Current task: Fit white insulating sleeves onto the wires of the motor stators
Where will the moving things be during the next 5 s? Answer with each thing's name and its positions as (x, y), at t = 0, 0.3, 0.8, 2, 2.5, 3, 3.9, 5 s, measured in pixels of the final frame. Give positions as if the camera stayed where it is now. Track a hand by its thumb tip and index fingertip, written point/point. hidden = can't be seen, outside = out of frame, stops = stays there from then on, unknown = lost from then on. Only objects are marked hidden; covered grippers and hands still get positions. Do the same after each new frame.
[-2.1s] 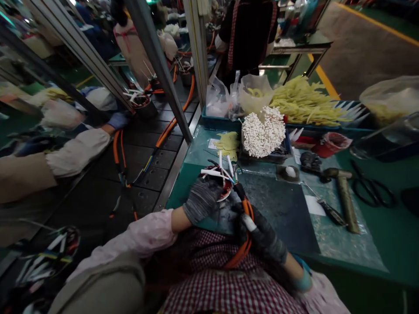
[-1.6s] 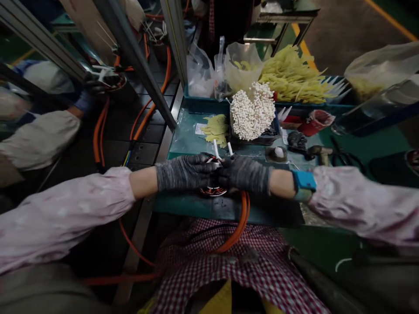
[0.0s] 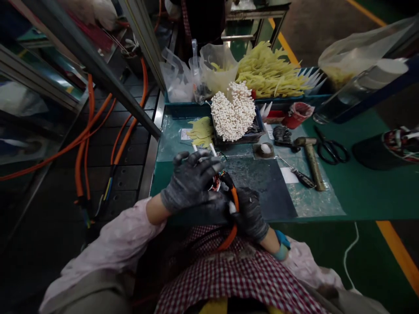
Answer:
motor stator with orange cables: (208, 181) (203, 182) (202, 182) (200, 180) (201, 181) (204, 180) (201, 181) (218, 199)
flat yellow insulating piece: hidden hidden hidden hidden (193, 119) (209, 179) hidden hidden
left hand: (220, 193)/(221, 170) (224, 173)/(229, 168) (226, 173)/(229, 161) (201, 122)/(193, 128) (195, 119)/(189, 120) (204, 201)/(212, 189) (180, 185)/(186, 174) (212, 208)/(218, 181)
right hand: (231, 203)/(229, 191) (248, 195)/(239, 181) (222, 205)/(219, 203) (211, 184)/(203, 185) (216, 185)/(211, 183) (240, 165)/(223, 165) (194, 193)/(189, 184) (230, 202)/(220, 193)

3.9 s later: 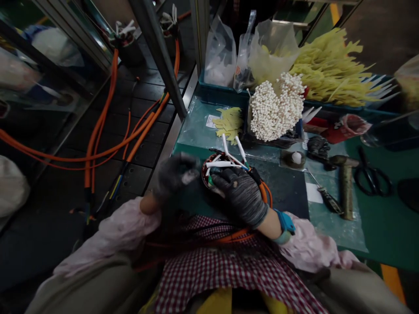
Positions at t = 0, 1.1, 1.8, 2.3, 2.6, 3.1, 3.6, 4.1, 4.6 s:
motor stator with orange cables: (219, 174) (236, 196) (235, 195) (250, 192) (250, 193) (251, 193) (250, 191) (221, 170) (220, 170)
left hand: (200, 172)/(205, 163) (226, 204)/(243, 179) (237, 209)/(225, 176) (250, 203)/(251, 174) (249, 205)/(257, 175) (247, 204)/(258, 175) (253, 205)/(257, 176) (220, 179)/(216, 148) (209, 191)/(222, 185)
right hand: (210, 183)/(207, 173) (246, 203)/(240, 192) (241, 202)/(240, 184) (255, 192)/(268, 163) (256, 201)/(249, 195) (256, 202)/(248, 192) (253, 198)/(245, 188) (227, 169)/(225, 157) (274, 154)/(273, 146)

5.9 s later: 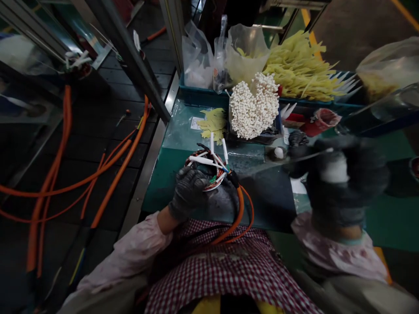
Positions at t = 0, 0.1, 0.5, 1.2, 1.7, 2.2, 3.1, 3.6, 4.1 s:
thin white tie: (282, 163) (243, 188) (226, 199) (212, 173) (212, 185) (217, 183) (226, 165) hidden hidden
left hand: (213, 181)/(208, 183) (213, 182)/(207, 184) (213, 187)/(211, 183) (214, 188)/(214, 184) (214, 185)/(214, 182) (215, 184)/(213, 184) (209, 188)/(210, 186) (184, 181)/(195, 181) (203, 183)/(198, 181)
right hand: (303, 149)/(297, 146) (275, 167)/(268, 167) (247, 211)/(240, 223) (216, 186)/(213, 179) (211, 175)/(206, 177) (215, 172)/(211, 172) (221, 157)/(218, 149) (205, 166)/(200, 154) unknown

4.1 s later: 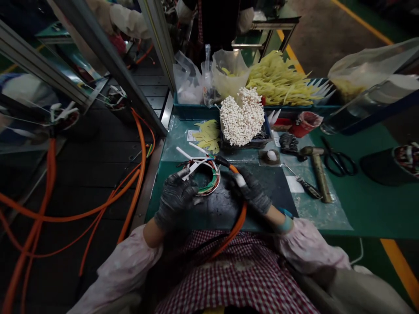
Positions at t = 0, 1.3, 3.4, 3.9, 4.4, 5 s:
motor stator with orange cables: (203, 177) (202, 175) (197, 179) (199, 174) (201, 172) (214, 203)
small white glue bottle: (272, 156) (272, 156) (272, 156) (270, 156) (257, 176) (230, 214)
thin white tie: hidden (220, 158) (220, 158) (220, 158) (220, 158) (241, 209)
thin white tie: hidden hidden (204, 177) (201, 185) (201, 185) (228, 234)
left hand: (203, 192)/(198, 191) (206, 192)/(198, 187) (203, 192)/(199, 191) (195, 168)/(194, 154) (199, 167)/(196, 156) (206, 203)/(214, 183)

